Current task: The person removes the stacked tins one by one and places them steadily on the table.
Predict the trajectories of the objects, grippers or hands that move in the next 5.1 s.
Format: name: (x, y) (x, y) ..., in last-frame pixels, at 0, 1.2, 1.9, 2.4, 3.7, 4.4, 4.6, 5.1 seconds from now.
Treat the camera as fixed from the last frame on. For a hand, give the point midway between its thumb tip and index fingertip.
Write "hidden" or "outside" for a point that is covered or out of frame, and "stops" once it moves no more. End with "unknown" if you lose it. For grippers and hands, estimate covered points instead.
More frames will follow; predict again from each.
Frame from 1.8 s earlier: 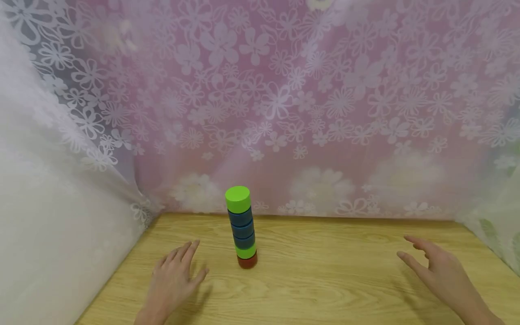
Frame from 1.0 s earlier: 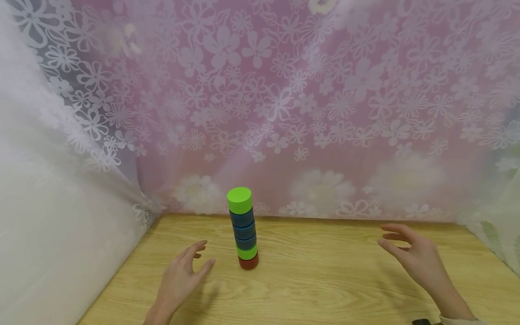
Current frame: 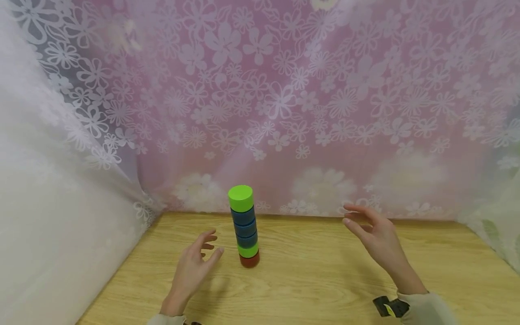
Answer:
lime green round tin: (241, 198) (241, 198) (241, 198) (241, 198) (241, 198) (241, 198) (243, 197) (252, 196)
left hand: (227, 237) (240, 227) (244, 219) (247, 213) stops
right hand: (348, 213) (308, 202) (294, 199) (287, 198) (253, 197) (247, 199) (248, 198) (259, 198)

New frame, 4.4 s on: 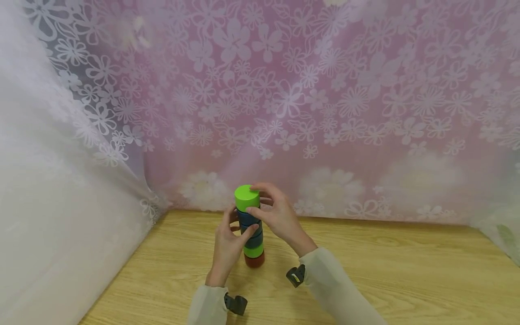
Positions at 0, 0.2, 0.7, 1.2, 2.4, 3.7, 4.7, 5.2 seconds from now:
lime green round tin: (247, 198) (249, 196) (259, 196) (267, 197) (286, 206) (288, 207) (294, 216) (297, 224)
right hand: (253, 198) (255, 198) (266, 198) (275, 201) (293, 210) (295, 211) (299, 219) (303, 225)

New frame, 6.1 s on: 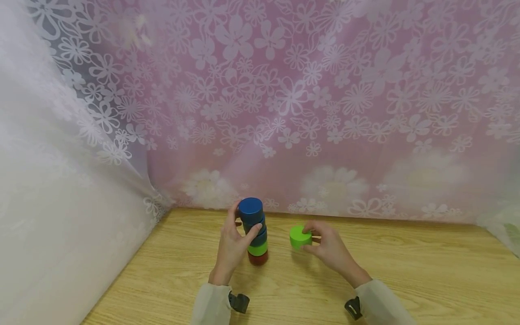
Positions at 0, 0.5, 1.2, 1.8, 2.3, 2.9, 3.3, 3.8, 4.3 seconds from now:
lime green round tin: (301, 238) (301, 248) (301, 255) stops
left hand: (257, 211) (257, 211) (257, 212) (259, 218) stops
right hand: (307, 240) (307, 251) (307, 258) (295, 217) (281, 211) (267, 209) (262, 210) (258, 207) (256, 211)

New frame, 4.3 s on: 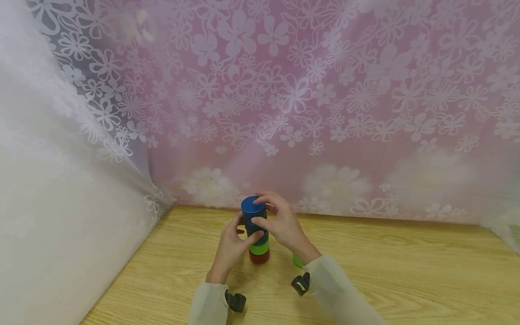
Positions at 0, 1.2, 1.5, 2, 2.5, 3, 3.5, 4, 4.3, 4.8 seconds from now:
blue round tin: (253, 209) (268, 208) (272, 209) (278, 212) (283, 215) (292, 220) (302, 225) (308, 228) (310, 232) (316, 237)
right hand: (258, 210) (273, 212) (278, 213) (284, 217) (289, 219) (297, 224) (306, 230) (313, 233) (315, 237) (322, 241)

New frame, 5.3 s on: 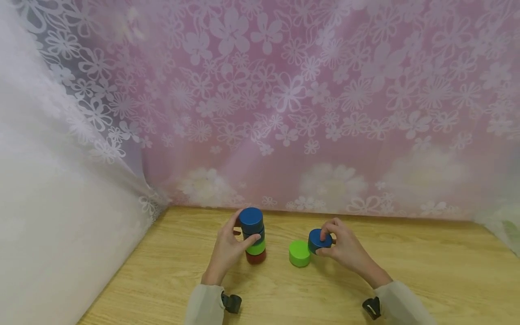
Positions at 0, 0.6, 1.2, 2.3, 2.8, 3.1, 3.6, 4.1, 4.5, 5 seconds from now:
blue round tin: (319, 241) (325, 248) (320, 256) stops
left hand: (260, 220) (260, 220) (260, 220) (259, 223) (260, 228) stops
right hand: (325, 247) (329, 254) (328, 263) (300, 222) (286, 216) (278, 216) (266, 216) (258, 220) stops

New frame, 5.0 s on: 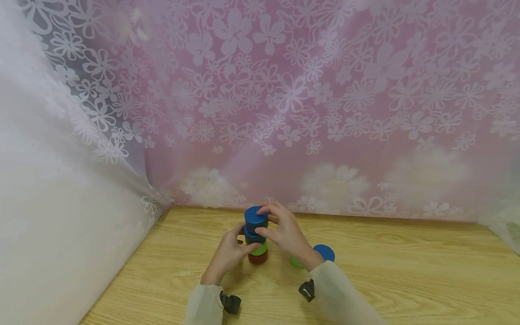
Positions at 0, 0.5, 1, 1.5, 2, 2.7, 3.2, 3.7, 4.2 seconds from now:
blue round tin: (256, 218) (269, 217) (279, 218) (291, 218) (301, 218) (311, 221) (318, 225) (325, 229) (332, 235)
right hand: (262, 222) (274, 221) (284, 222) (296, 222) (306, 222) (316, 226) (324, 229) (330, 234) (338, 240)

